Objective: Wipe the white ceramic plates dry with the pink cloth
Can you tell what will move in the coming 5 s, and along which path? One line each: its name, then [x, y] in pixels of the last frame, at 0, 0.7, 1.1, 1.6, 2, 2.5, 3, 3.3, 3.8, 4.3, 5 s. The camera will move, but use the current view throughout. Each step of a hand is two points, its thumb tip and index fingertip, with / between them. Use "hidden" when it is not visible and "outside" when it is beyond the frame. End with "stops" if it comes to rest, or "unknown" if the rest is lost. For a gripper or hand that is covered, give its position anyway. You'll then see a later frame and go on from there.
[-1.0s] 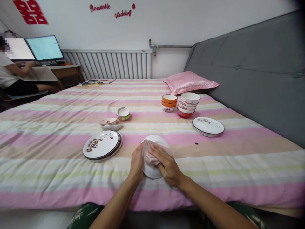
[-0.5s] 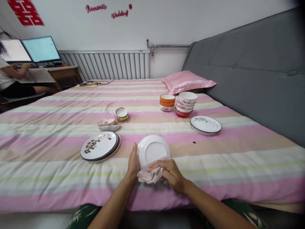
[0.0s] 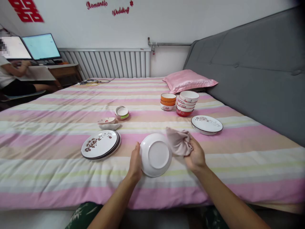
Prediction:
white floral plate: [155, 155] [160, 159] [160, 159] [157, 154] [155, 154] [155, 155] [152, 160] [156, 161] [156, 164] [154, 158] [139, 144]
pink cloth: [180, 142] [168, 147] [159, 155] [149, 167] [153, 173] [151, 183] [175, 160] [181, 145] [163, 152] [169, 152] [155, 167]
left hand: [138, 142]/[147, 142] [153, 151]/[159, 146] [148, 151]/[156, 146] [137, 139]/[154, 144] [138, 139]/[152, 145] [142, 142]/[148, 142] [152, 152]/[150, 145] [157, 159]/[156, 149] [160, 164]/[161, 156] [156, 155]/[153, 147] [140, 148]/[137, 148]
right hand: [188, 137]/[183, 133] [166, 149]/[163, 135] [160, 159]/[153, 144] [150, 172]/[138, 165] [148, 187]/[137, 176] [150, 191]/[148, 187] [171, 152]/[170, 157] [184, 144]/[180, 133] [163, 159]/[158, 145] [169, 148]/[168, 135] [155, 157]/[149, 155]

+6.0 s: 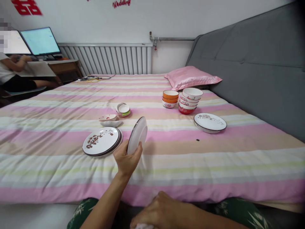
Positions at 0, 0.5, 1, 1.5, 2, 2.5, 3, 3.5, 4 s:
white floral plate: [137, 137] [163, 156] [163, 158] [162, 158] [162, 159] [163, 158] [163, 158] [162, 156] [161, 157]
pink cloth: [144, 226] [185, 192] [174, 142] [165, 150] [154, 147] [158, 161] [168, 164] [171, 160] [160, 150]
left hand: [139, 144]/[135, 150] [167, 169]/[169, 167] [151, 150]/[146, 149] [149, 155]/[144, 154] [150, 157]/[144, 154] [162, 173]/[155, 146] [176, 180]/[174, 157] [176, 170]/[173, 151] [164, 153]/[155, 141]
right hand: [146, 225]/[134, 225] [185, 175]/[179, 188] [172, 145]/[168, 136] [173, 157]/[163, 148] [163, 152]/[152, 144] [167, 170]/[155, 174] [179, 145]/[178, 148] [173, 141]/[168, 148] [175, 140]/[163, 143]

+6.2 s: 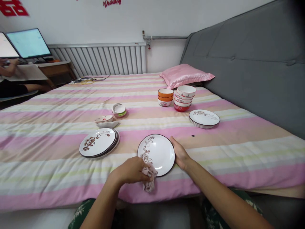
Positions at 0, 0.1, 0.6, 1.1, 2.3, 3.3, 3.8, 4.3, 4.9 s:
pink cloth: [149, 177] [148, 178] [147, 165] [130, 148] [167, 164] [166, 154] [162, 148] [151, 145] [151, 147]
left hand: [148, 180]/[152, 178] [145, 184]/[150, 179] [143, 168]/[146, 169] [124, 143]/[126, 143] [172, 176]/[175, 158] [169, 158]/[170, 144] [162, 150]/[161, 137] [153, 147]/[150, 135] [149, 149]/[146, 137]

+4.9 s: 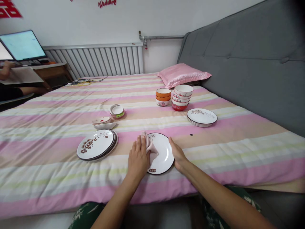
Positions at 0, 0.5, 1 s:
white floral plate: [157, 153] [158, 147] [157, 147]
pink cloth: [150, 148] [152, 153] [162, 164]
left hand: [148, 149]/[144, 137] [152, 154]/[149, 144] [161, 165]/[160, 163]
right hand: [169, 138]/[163, 140] [174, 138]/[169, 137] [173, 137]/[166, 139]

